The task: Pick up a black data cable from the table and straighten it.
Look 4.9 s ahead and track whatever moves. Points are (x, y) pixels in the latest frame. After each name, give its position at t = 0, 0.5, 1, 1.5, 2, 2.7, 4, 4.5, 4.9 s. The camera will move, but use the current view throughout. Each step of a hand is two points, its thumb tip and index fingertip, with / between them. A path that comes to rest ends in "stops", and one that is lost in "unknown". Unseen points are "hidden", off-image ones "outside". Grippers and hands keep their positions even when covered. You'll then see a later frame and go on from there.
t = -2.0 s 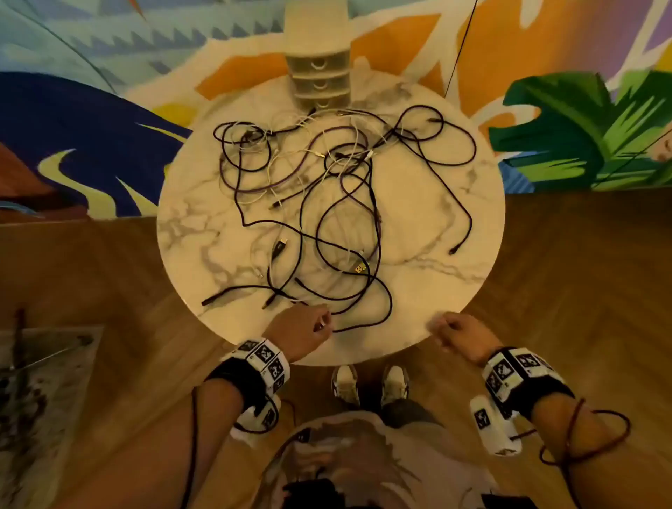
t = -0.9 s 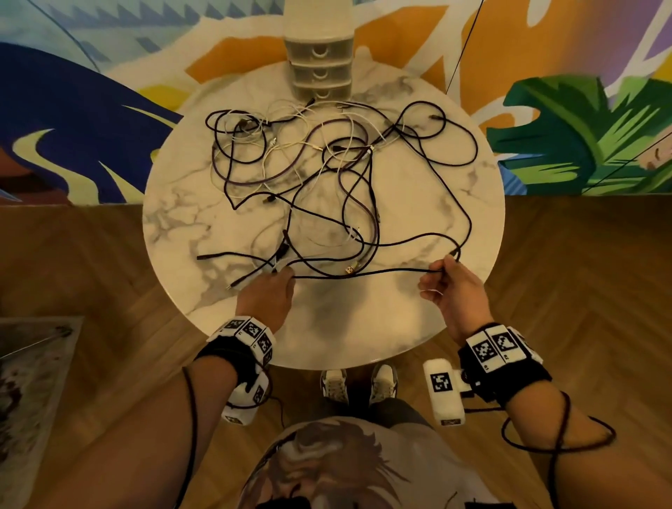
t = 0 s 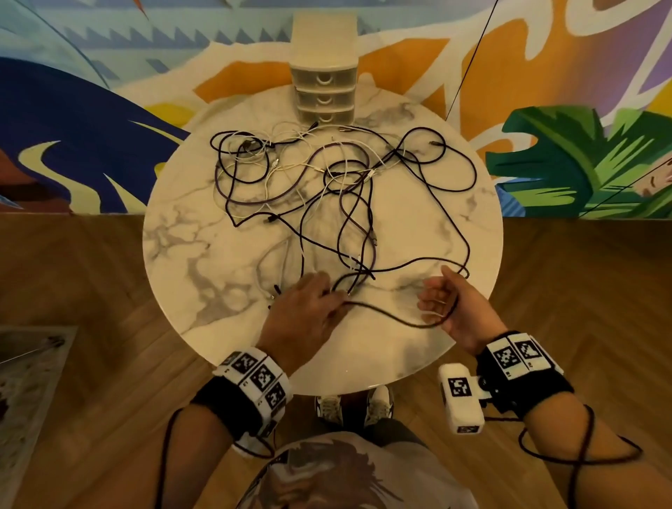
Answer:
thick black USB cable: (404, 321) (354, 259) (401, 230) (444, 218) (453, 324) (493, 248) (427, 258) (445, 196) (438, 224)
left hand: (352, 304)/(342, 298) (342, 267)/(336, 278) (327, 250)/(326, 242) (402, 193)/(395, 190) (492, 246)/(488, 243) (385, 250)/(384, 275) (402, 276)/(395, 284) (331, 229)/(331, 232) (355, 227)/(358, 243)
right hand: (443, 266)/(427, 285) (368, 247)/(379, 269) (432, 218)/(438, 249) (434, 259)/(465, 285) (439, 254)/(427, 277) (666, 212)/(625, 239) (462, 223)/(450, 242) (544, 153)/(526, 165) (533, 177)/(509, 186)

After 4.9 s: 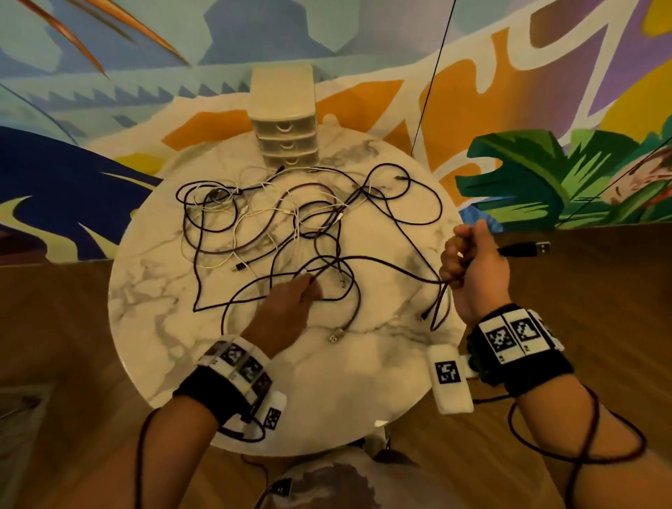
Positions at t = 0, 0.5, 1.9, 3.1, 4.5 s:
thick black USB cable: (399, 270) (413, 291) (605, 351) (629, 360) outside
left hand: (315, 279)/(320, 295) (374, 346)/(377, 341) (564, 415)/(540, 401) (563, 390)/(538, 382) outside
right hand: (482, 222)/(458, 233) (489, 229)/(476, 257) (667, 257)/(667, 287) outside (589, 400)/(589, 405)

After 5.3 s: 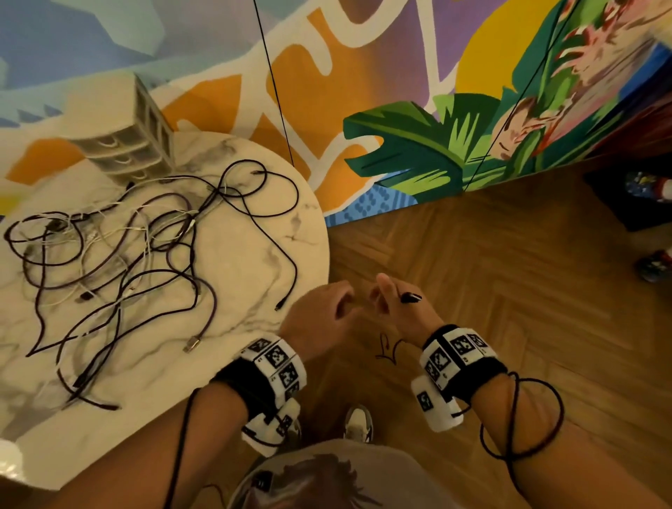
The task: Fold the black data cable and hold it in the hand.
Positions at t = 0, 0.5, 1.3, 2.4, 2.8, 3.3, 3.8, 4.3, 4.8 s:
thick black USB cable: (391, 341) (366, 354) (285, 308) (315, 266) (284, 267) (329, 302) (269, 267) (283, 235) (329, 330)
thin black USB cable: (255, 222) (248, 233) (230, 255) (270, 216) (216, 242) (265, 239) (236, 239) (241, 216) (257, 245)
left hand: (364, 306)/(357, 302) (301, 312)/(290, 313) (228, 223)/(242, 233) (188, 291)/(192, 270) (263, 259)/(267, 251) (196, 236)/(200, 244) (232, 236)/(228, 241) (207, 238)/(208, 246) (213, 209)/(215, 211)
right hand: (379, 277)/(372, 299) (356, 287)/(345, 315) (255, 302)/(252, 313) (328, 205)/(316, 217) (253, 254)/(254, 274) (345, 245)/(338, 260) (237, 241)/(235, 239) (261, 194)/(266, 218) (317, 285)/(310, 286)

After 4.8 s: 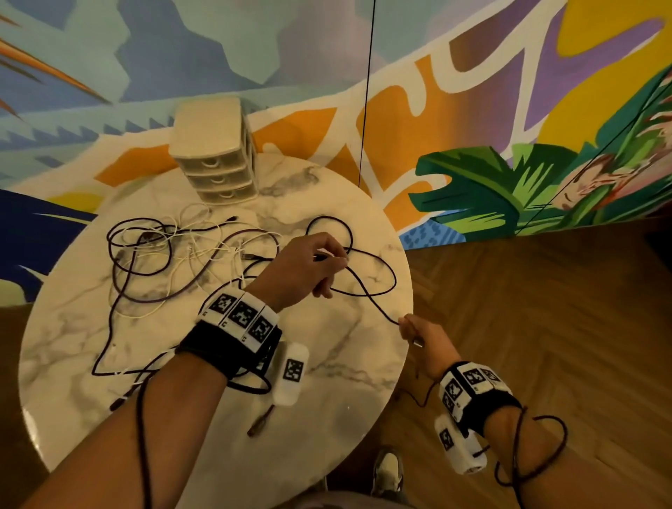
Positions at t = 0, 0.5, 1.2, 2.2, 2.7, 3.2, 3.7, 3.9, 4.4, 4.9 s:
thick black USB cable: (425, 394) (458, 386) (457, 312) (482, 340) (524, 369) (553, 386) (526, 404) (502, 338) (481, 444) (466, 396)
thin black USB cable: (370, 297) (413, 318) (457, 312) (482, 340) (524, 369) (553, 386) (526, 404) (502, 338) (481, 444) (466, 396)
left hand: (341, 259)/(341, 261) (380, 301)/(379, 307) (461, 309)/(464, 307) (558, 258)/(526, 299) (663, 331)/(610, 320) outside/(641, 321) (590, 333)/(563, 375) (548, 344)/(516, 357) (522, 356)/(505, 352) (505, 342)/(482, 349)
right hand: (411, 340)/(406, 341) (445, 306)/(438, 322) (406, 321)/(423, 349) (456, 343)/(477, 363) (491, 379)/(485, 392) (521, 426)/(520, 439) (492, 373)/(484, 344) (471, 350)/(459, 326) unknown

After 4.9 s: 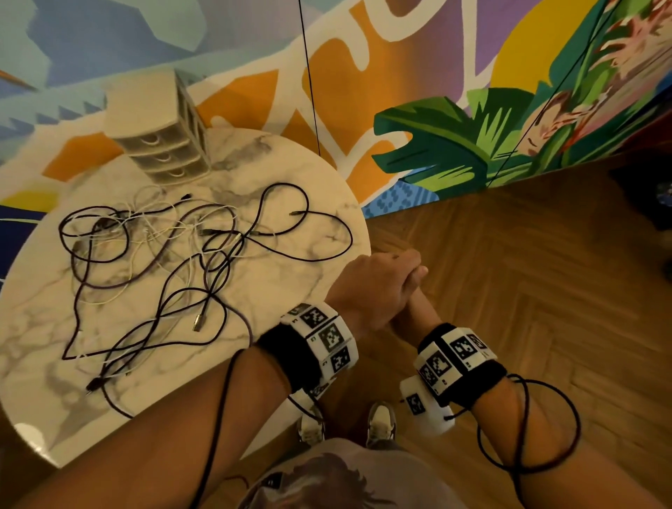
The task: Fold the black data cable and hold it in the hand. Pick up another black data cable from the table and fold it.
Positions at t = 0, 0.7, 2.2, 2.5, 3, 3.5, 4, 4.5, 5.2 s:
thick black USB cable: (400, 321) (397, 290) (423, 303) (434, 339) (382, 329) (405, 272) (408, 257) (396, 292) (413, 293)
thin black USB cable: (400, 321) (397, 290) (423, 303) (434, 339) (382, 329) (405, 272) (408, 257) (396, 292) (413, 293)
thin black USB cable: (307, 259) (326, 272) (370, 275) (371, 262) (378, 302) (405, 272) (408, 257) (396, 291) (413, 293)
left hand: (428, 265)/(410, 276) (320, 269)/(315, 274) (303, 317)/(293, 317) (305, 238)/(299, 237) (393, 256)/(400, 257) (391, 277)/(399, 266) (404, 282)/(409, 278) (435, 191)/(402, 238) (459, 169)/(416, 207)
right hand: (378, 294)/(368, 277) (371, 282)/(356, 283) (448, 238)/(447, 251) (426, 279)/(422, 297) (378, 273)/(375, 291) (372, 277)/(364, 296) (365, 246)/(345, 243) (391, 305)/(407, 323) (426, 335)/(429, 349)

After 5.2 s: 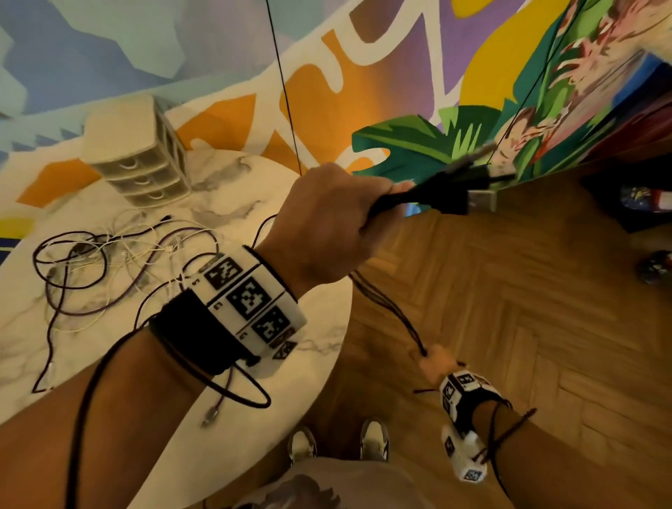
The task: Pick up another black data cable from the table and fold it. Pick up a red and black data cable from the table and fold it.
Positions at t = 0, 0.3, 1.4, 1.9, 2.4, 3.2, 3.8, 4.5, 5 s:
thick black USB cable: (388, 304) (358, 325) (371, 380) (344, 374) (343, 319) (286, 328) (279, 315) (247, 327) (279, 324)
thin black USB cable: (388, 304) (358, 325) (371, 380) (344, 374) (343, 319) (286, 328) (279, 315) (247, 327) (279, 324)
thin black USB cable: (388, 304) (358, 325) (371, 380) (344, 374) (343, 319) (286, 328) (279, 315) (247, 327) (279, 324)
red and black braided cable: (160, 244) (160, 244) (160, 244) (160, 244) (195, 278) (203, 275) (198, 277) (191, 274) (200, 279)
left hand: (409, 186)/(373, 223) (391, 227)/(365, 266) (394, 293)/(378, 298) (374, 302)/(350, 306) (230, 401)/(212, 396) (262, 358)/(272, 334) (241, 325)/(247, 324) (227, 309)/(229, 308) (229, 332)/(235, 305)
right hand: (408, 346)/(411, 359) (386, 328)/(377, 310) (335, 317)/(320, 315) (333, 318)/(322, 328) (316, 310)/(307, 351) (258, 338)/(265, 361) (246, 309)/(229, 327) (224, 334)/(217, 358) (243, 305)/(231, 315)

